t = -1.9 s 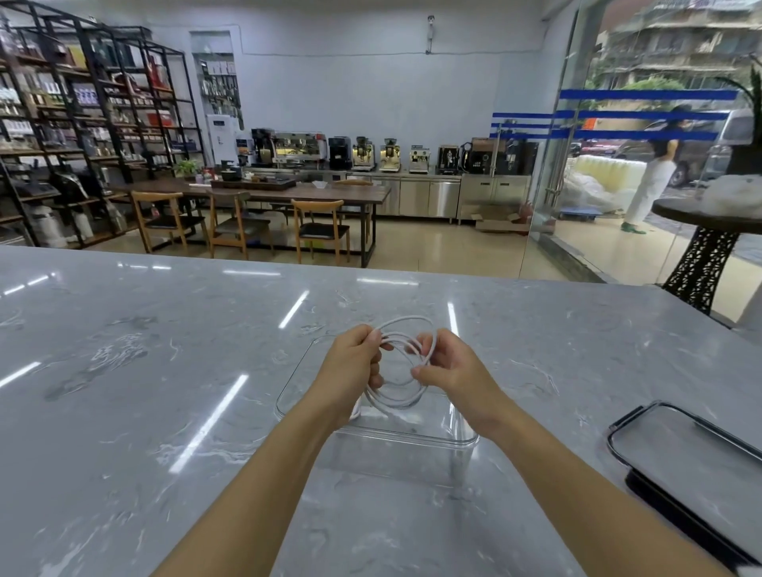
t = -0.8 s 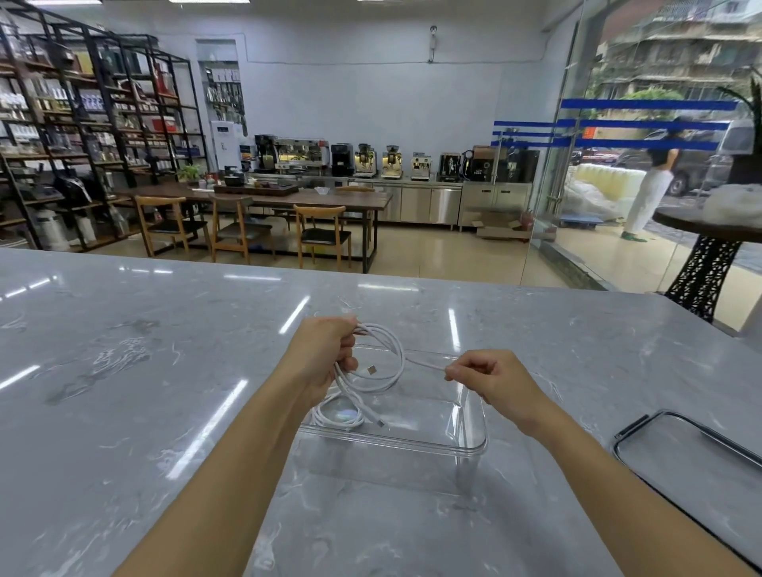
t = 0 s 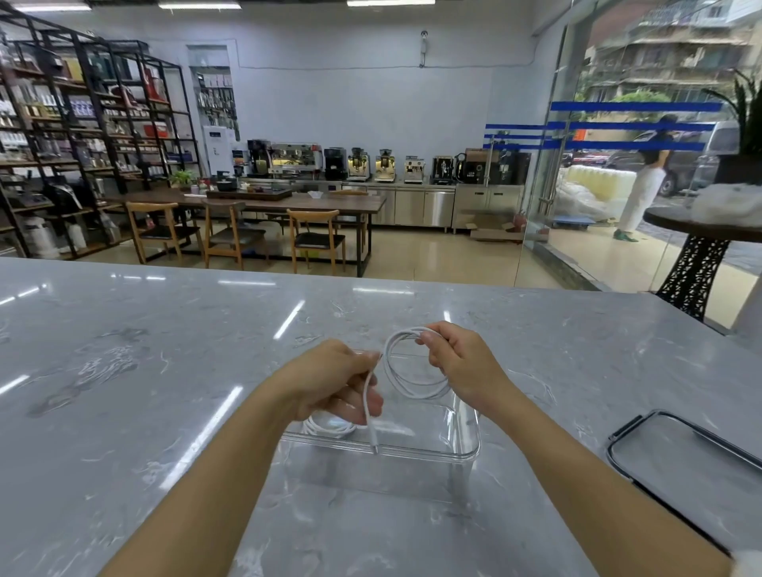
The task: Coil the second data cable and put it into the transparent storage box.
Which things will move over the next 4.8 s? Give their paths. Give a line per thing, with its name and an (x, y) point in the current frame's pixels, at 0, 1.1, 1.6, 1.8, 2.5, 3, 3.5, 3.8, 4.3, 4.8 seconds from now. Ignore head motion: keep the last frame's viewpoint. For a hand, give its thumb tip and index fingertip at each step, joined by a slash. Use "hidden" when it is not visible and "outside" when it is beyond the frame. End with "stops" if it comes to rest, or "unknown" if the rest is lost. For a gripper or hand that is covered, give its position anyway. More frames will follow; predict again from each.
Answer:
white data cable: (412, 365) (394, 360) (388, 378) (388, 387) (399, 393) (413, 399) (416, 405) (421, 406) (426, 422) (417, 415)
left hand: (378, 351)/(380, 387) (376, 352)/(355, 345) (392, 369)/(396, 377) (377, 366)/(375, 379) (377, 366)/(377, 382) (401, 363)/(406, 373) (413, 373)/(418, 383) (417, 380)/(427, 388) (432, 396)/(442, 392) (403, 360)/(405, 369)
right hand: (422, 328)/(414, 344) (400, 342)/(400, 341) (408, 368)/(403, 375) (406, 390)/(402, 391) (397, 385)/(396, 353) (411, 390)/(408, 366) (420, 376)/(411, 379) (423, 371)/(426, 336) (414, 396)/(417, 395) (420, 383)/(421, 384)

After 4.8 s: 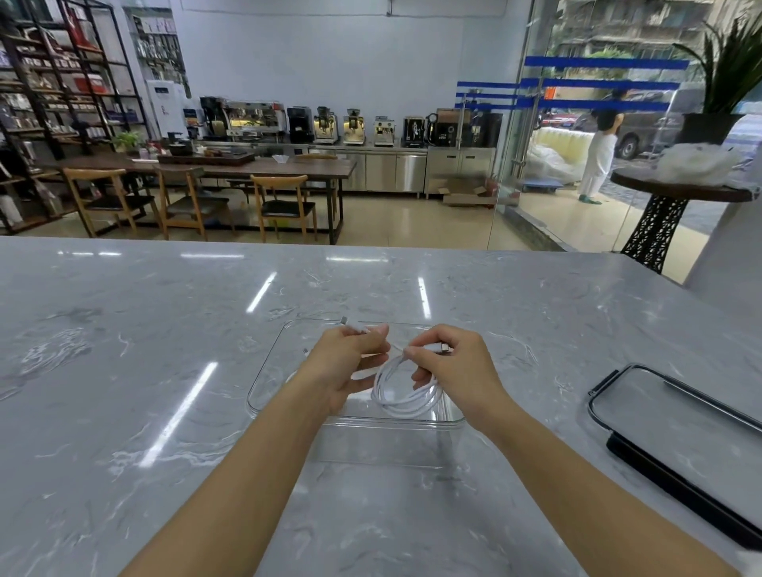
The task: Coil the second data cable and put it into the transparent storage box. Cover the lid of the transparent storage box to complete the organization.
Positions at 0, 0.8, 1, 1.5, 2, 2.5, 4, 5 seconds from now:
white data cable: (406, 385) (381, 365) (373, 379) (380, 400) (380, 391) stops
clear lid with black latches: (682, 441) (682, 441) (682, 441) (682, 441) (682, 441) (682, 441) (564, 280) (370, 353)
left hand: (388, 329)/(391, 338) (368, 340)/(375, 342) (354, 372)/(364, 358) (365, 369)/(367, 366) (437, 324)/(426, 303) (717, 406)/(695, 357) (430, 241)/(439, 266) (274, 326)/(269, 296)
right hand: (407, 352)/(409, 353) (394, 350)/(396, 347) (389, 360)/(386, 355) (392, 369)/(387, 358) (417, 340)/(415, 315) (705, 408)/(700, 356) (682, 257)/(704, 263) (458, 360)/(459, 355)

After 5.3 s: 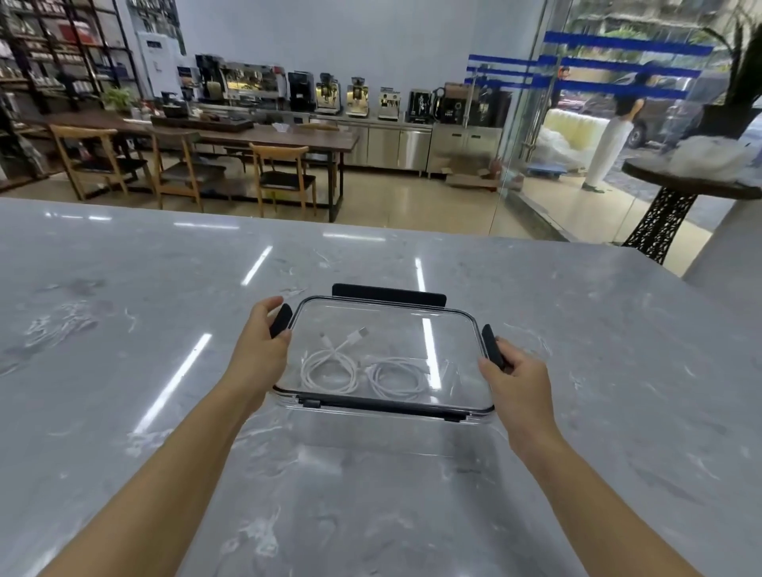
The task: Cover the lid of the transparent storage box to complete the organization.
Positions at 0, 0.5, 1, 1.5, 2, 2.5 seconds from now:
left hand: (288, 326)/(284, 294) (278, 315)/(274, 293) (314, 334)/(291, 346) (317, 320)/(302, 298) (383, 433)/(401, 356) (376, 434)/(392, 368)
right hand: (481, 359)/(474, 364) (488, 346)/(497, 328) (461, 355)/(506, 385) (457, 329)/(474, 299) (396, 322)/(407, 294) (387, 315)/(405, 306)

